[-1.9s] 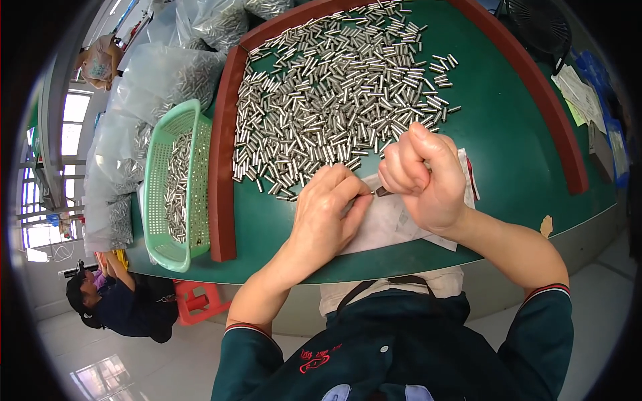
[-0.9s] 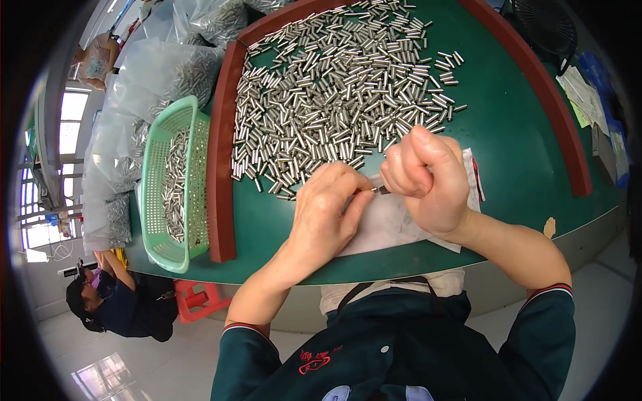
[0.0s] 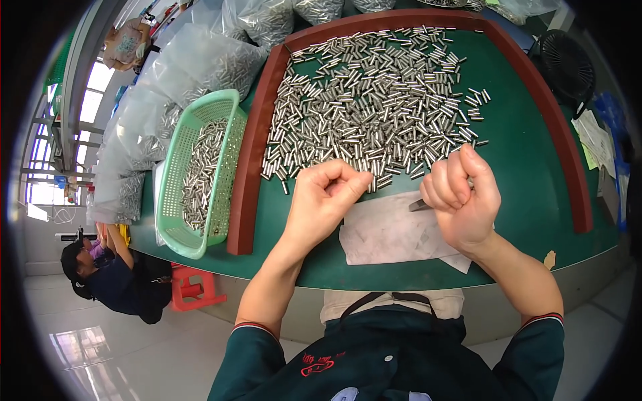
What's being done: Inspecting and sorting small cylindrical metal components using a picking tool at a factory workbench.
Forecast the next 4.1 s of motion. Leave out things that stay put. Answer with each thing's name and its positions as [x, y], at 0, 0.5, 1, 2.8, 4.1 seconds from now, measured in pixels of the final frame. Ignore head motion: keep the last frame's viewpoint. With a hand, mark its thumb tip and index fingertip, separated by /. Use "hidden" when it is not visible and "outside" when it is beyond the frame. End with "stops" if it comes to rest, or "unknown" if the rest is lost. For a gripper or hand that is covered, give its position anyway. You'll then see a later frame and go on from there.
handful of small metal cylinders: hidden hidden hidden [345, 149] [373, 170]
left hand: [362, 180]/[357, 190] [361, 192]/[368, 183] [372, 186]/[374, 181] [339, 152]/[344, 154] [367, 177]/[378, 166]

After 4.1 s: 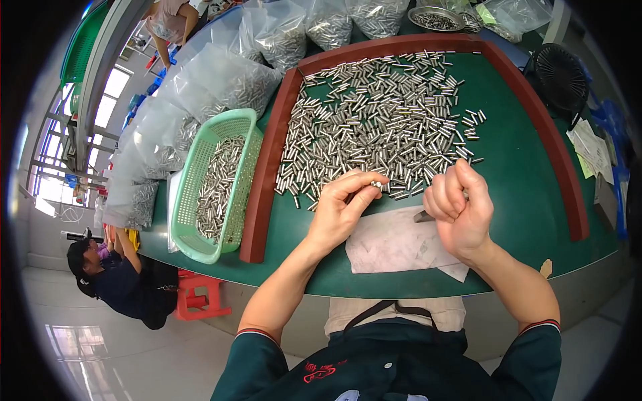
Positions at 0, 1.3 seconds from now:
handful of small metal cylinders: [377, 185] [339, 188]
left hand: [372, 191]/[381, 182] [336, 170]/[344, 188]

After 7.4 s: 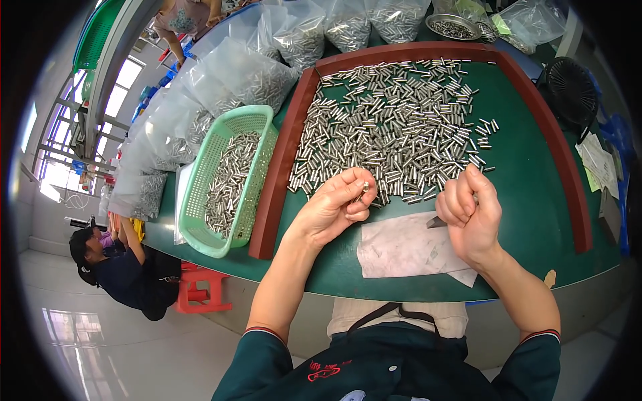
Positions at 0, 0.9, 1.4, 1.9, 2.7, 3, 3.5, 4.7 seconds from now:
dark metal picking tool: [435, 223] [424, 223] [425, 224] [424, 224] [424, 225] [424, 226] [423, 226] hidden
handful of small metal cylinders: [363, 189] [409, 230] [408, 229] [408, 230] [395, 206] [396, 205] [379, 203] [387, 193]
left hand: [360, 182]/[367, 184] [399, 233]/[396, 232] [399, 234]/[394, 232] [400, 234]/[392, 235] [390, 204]/[397, 200] [389, 198]/[401, 197] [372, 184]/[388, 195] [380, 192]/[384, 192]
right hand: [469, 165]/[472, 210] [461, 173]/[462, 218] [459, 173]/[461, 219] [439, 196]/[438, 235] [447, 178]/[449, 222] stops

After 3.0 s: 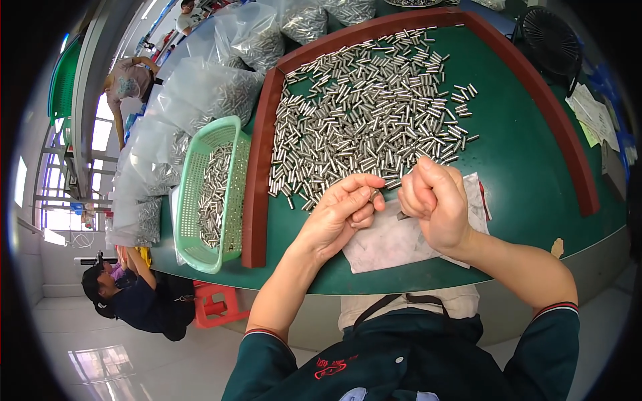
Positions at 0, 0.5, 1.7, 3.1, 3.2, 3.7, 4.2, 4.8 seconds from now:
handful of small metal cylinders: [374, 194] [355, 195] [363, 184] [388, 215] [388, 215] [389, 215] [388, 215] [359, 193]
left hand: [365, 189]/[379, 185] [345, 177]/[364, 186] [355, 185]/[359, 183] [382, 220]/[373, 217] [382, 220]/[373, 218] [383, 219]/[374, 220] [383, 217]/[375, 217] [352, 192]/[358, 195]

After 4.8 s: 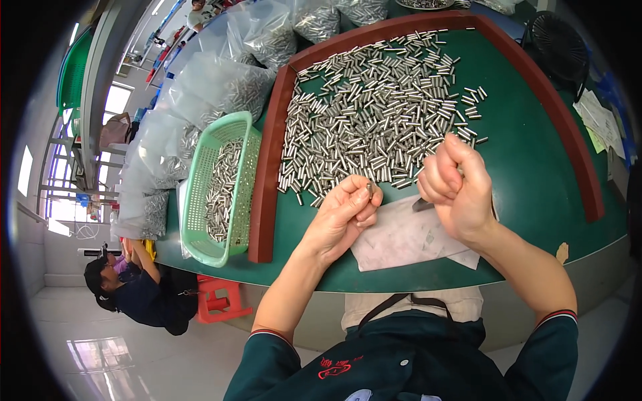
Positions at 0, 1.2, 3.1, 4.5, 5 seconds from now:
dark metal picking tool: [422, 205] [420, 206] [412, 209] stops
handful of small metal cylinders: [369, 188] [354, 191] [404, 214] [378, 198] [352, 202]
left hand: [363, 187]/[368, 191] [345, 170]/[361, 179] [397, 219]/[389, 219] [372, 191]/[385, 189] [336, 173]/[358, 193]
right hand: [449, 134]/[459, 182] [449, 134]/[460, 181] [441, 151]/[450, 204] [434, 157]/[444, 203] [435, 158]/[446, 204]

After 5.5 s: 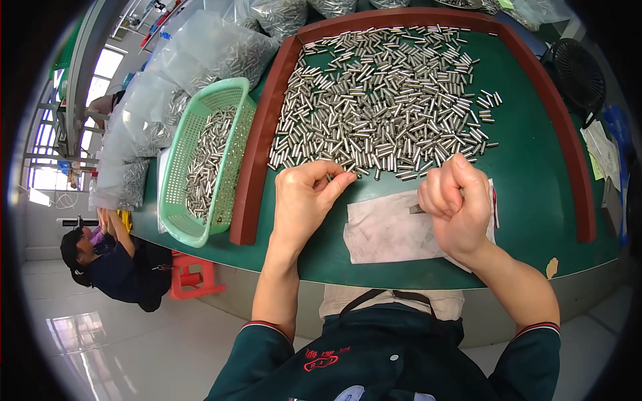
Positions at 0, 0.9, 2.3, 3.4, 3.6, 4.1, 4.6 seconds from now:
handful of small metal cylinders: [373, 199] [400, 211] [384, 193] [359, 180] [360, 181] hidden hidden
left hand: [345, 179]/[335, 179] [390, 217]/[388, 211] [375, 191]/[381, 194] [356, 166]/[376, 168] [358, 166]/[377, 170] [214, 157]/[226, 147] [287, 190]/[284, 185]

